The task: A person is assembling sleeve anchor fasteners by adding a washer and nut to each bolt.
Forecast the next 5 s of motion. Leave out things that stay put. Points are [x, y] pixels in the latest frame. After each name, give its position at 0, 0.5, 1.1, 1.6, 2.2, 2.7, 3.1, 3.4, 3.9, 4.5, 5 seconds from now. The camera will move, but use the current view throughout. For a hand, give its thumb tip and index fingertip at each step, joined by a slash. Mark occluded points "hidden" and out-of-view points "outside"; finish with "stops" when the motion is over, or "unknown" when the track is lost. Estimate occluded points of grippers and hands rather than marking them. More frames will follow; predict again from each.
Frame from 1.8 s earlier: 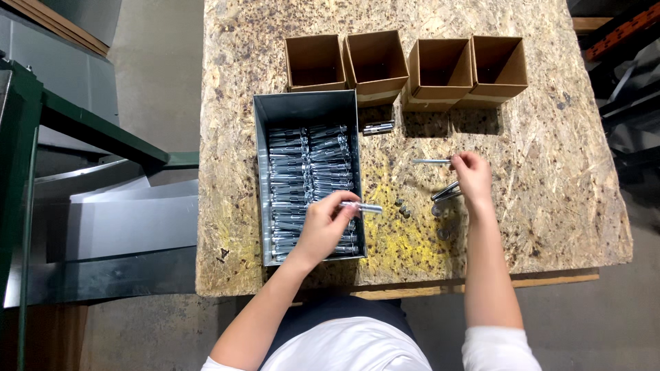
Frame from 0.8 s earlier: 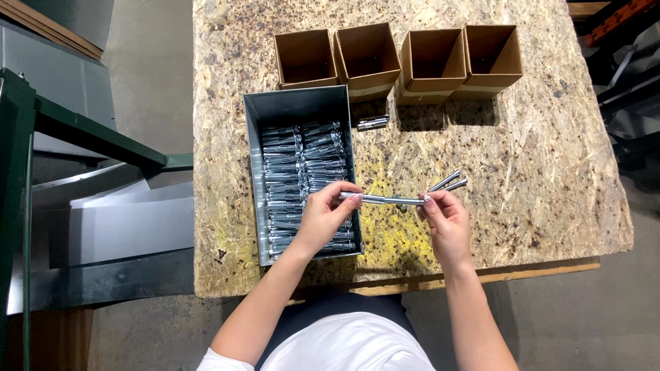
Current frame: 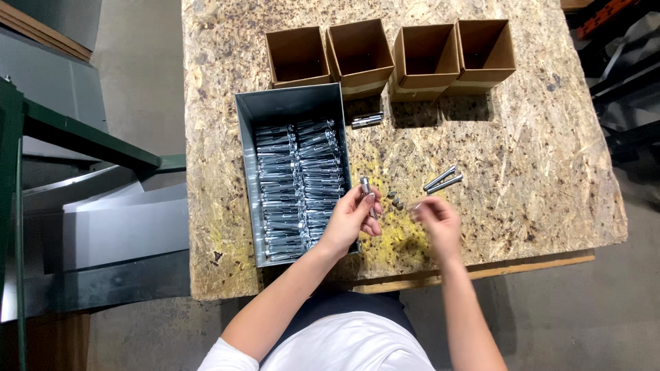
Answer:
metal anchor sleeve: [367, 193] [349, 183] [365, 180] [375, 190] [374, 195] [371, 194] [364, 188] [361, 189] [366, 192] stops
threaded anchor bolt: [370, 204] [352, 197] [366, 193] [373, 191] [377, 194] [375, 192] [369, 185] [366, 187] [369, 191] stops
flat steel washer: [429, 201] [430, 201] [386, 207] [403, 188] [395, 186] [390, 187] [378, 181] [374, 184] [382, 188] stops
left hand: [370, 194]/[378, 194] [351, 183]/[360, 190] [371, 183]/[374, 182] [379, 196]/[383, 185] [373, 201]/[378, 192] [372, 197]/[375, 189] [360, 195]/[363, 185] [357, 197]/[359, 187] [360, 199]/[362, 191] stops
right hand: [416, 207]/[417, 204] [426, 206]/[437, 200] [388, 206]/[392, 207] [408, 188]/[409, 186] [402, 197]/[400, 182] [394, 195]/[392, 185] [388, 199]/[393, 186] [389, 190]/[394, 188] [383, 192]/[389, 178] [381, 199]/[383, 187] [386, 185]/[386, 204]

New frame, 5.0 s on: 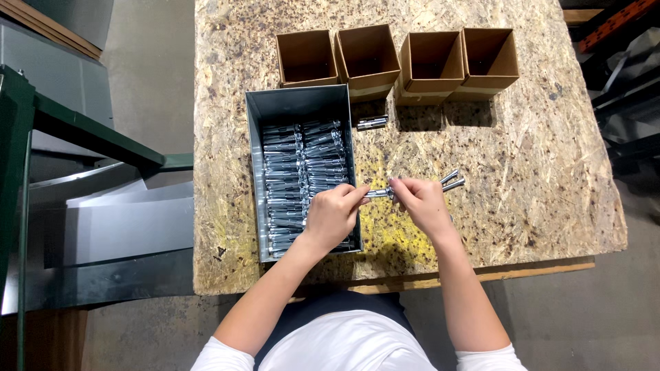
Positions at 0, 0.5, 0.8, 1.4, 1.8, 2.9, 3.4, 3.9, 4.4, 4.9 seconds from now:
right hand: [391, 185]/[391, 203] [401, 175]/[393, 176] [396, 196]/[395, 179] [394, 189]/[392, 183] [401, 185]/[392, 192] [396, 193]/[395, 181] [401, 184]/[397, 180] [396, 192]/[400, 177] [395, 200]/[398, 185] [395, 195]/[396, 186]

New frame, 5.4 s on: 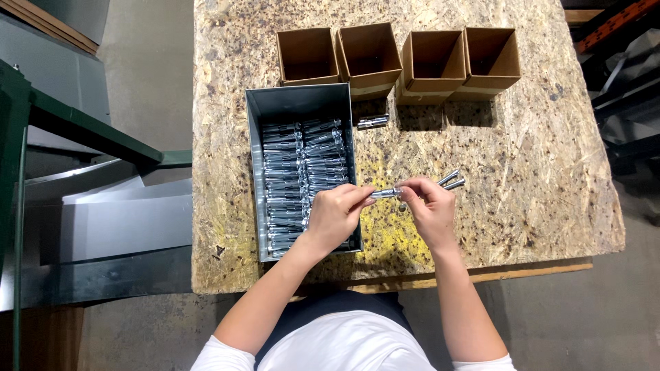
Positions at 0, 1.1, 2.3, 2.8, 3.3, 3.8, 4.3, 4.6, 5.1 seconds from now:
metal anchor sleeve: [379, 194] [379, 192] [382, 195] [383, 195] [382, 196] [380, 201] [363, 191] hidden hidden
threaded anchor bolt: [382, 194] [381, 192] [384, 195] [385, 194] [384, 196] [382, 200] [365, 191] hidden hidden
left hand: [372, 198]/[378, 190] [370, 198]/[376, 188] [374, 200]/[379, 191] [375, 200]/[379, 193] [375, 201]/[379, 193] [371, 204]/[378, 197] [353, 199]/[354, 192] [323, 164]/[326, 164] [318, 156]/[324, 155]
right hand: [399, 188]/[397, 188] [399, 191]/[399, 185] [400, 187]/[404, 210] [411, 192]/[402, 185] [401, 193]/[397, 194] [398, 192]/[404, 215] [375, 186]/[377, 202] [383, 171]/[379, 178] [397, 169]/[396, 173]

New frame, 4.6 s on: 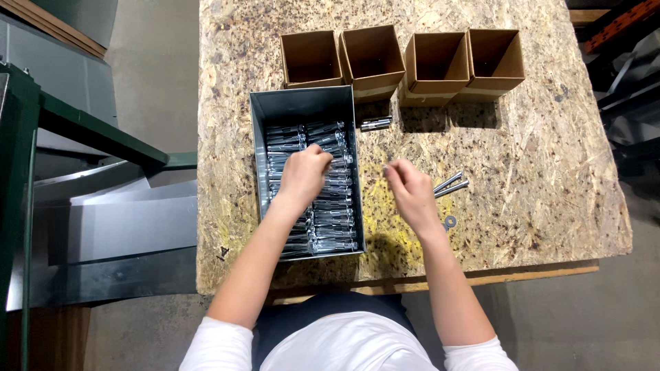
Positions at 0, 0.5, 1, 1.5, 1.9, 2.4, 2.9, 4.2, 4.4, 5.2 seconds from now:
metal anchor sleeve: [375, 126] [375, 126] [374, 127] [393, 155] [406, 208] [392, 196] [372, 185] [375, 178] [374, 183] [390, 205]
threaded anchor bolt: [448, 182] [448, 182] [448, 182] [448, 182] [448, 182] [445, 184] [434, 156] [377, 191] [372, 186] [396, 202]
flat steel washer: [451, 222] [451, 222] [451, 222] [451, 222] [451, 222] [451, 222] [451, 222] [451, 222] [447, 217] [435, 199]
left hand: [327, 165]/[329, 165] [321, 158]/[327, 156] [319, 158]/[316, 159] [355, 183]/[357, 178] [399, 217]/[399, 204] [383, 201]/[385, 193] [367, 192]/[371, 180] [375, 188]/[384, 191] [370, 197]/[376, 194] [385, 217]/[392, 199]
right hand: [386, 172]/[382, 179] [401, 170]/[399, 174] [383, 140]/[381, 127] [403, 165]/[402, 160] [412, 217]/[406, 207] [453, 169]/[465, 172] [459, 158]/[456, 155] [401, 200]/[403, 199] [442, 213]/[449, 207] [440, 198]/[439, 196]

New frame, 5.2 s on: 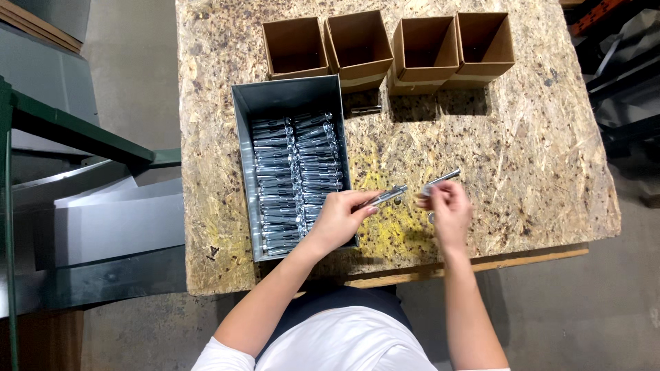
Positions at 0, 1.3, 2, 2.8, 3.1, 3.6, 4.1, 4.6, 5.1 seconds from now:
metal anchor sleeve: [379, 199] [363, 183] [371, 193] [371, 187] [372, 190] [374, 194] [376, 192] [376, 193] [370, 196]
threaded anchor bolt: [386, 196] [368, 181] [373, 192] [373, 186] [374, 189] [376, 192] [379, 191] [378, 192] [373, 196]
flat steel washer: [426, 190] [379, 175] [388, 187] [386, 182] [389, 187] [392, 188] [395, 188] [392, 189] [388, 191]
small hex nut: hidden [388, 173] [393, 186] [392, 181] [394, 185] [397, 186] [400, 186] [398, 187] [394, 189]
left hand: [376, 211]/[382, 192] [350, 198]/[359, 180] [354, 205]/[364, 191] [351, 196]/[365, 183] [354, 201]/[365, 188] [359, 203]/[369, 189] [361, 200]/[372, 187] [358, 201]/[369, 188] [354, 205]/[364, 192]
right hand: [431, 188]/[430, 187] [386, 180]/[389, 166] [392, 190]/[391, 181] [392, 185]/[390, 177] [393, 187]/[391, 181] [394, 183]/[397, 184] [399, 182]/[406, 203] [400, 181]/[403, 204] [395, 189]/[394, 196]

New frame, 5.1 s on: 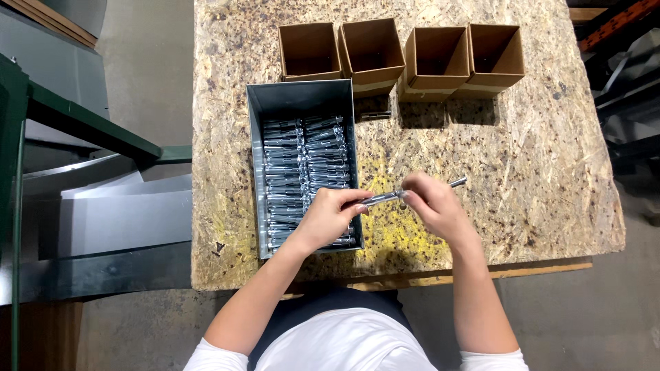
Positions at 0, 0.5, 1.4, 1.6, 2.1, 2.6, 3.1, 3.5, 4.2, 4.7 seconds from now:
metal anchor sleeve: [376, 115] [376, 115] [376, 115] [376, 115] [374, 128] [397, 178] [366, 206] [352, 196] [362, 173] [368, 178]
threaded anchor bolt: [457, 182] [457, 182] [457, 182] [457, 182] [457, 182] [457, 182] [445, 187] [447, 180] [389, 198] [388, 208]
left hand: [361, 207]/[372, 194] [361, 212]/[373, 199] [320, 162]/[327, 163] [319, 164]/[326, 161] [320, 162]/[323, 160] [388, 190]/[387, 162] [359, 206]/[360, 199] [335, 184]/[340, 180] [351, 169]/[350, 155] [360, 171]/[357, 159]
right hand: [403, 193]/[401, 200] [396, 197]/[403, 213] [406, 152]/[404, 153] [387, 140]/[388, 126] [385, 133]/[386, 125] [396, 190]/[402, 181] [449, 194]/[447, 177] [449, 188]/[453, 185] [395, 211]/[387, 198] [392, 232]/[379, 197]

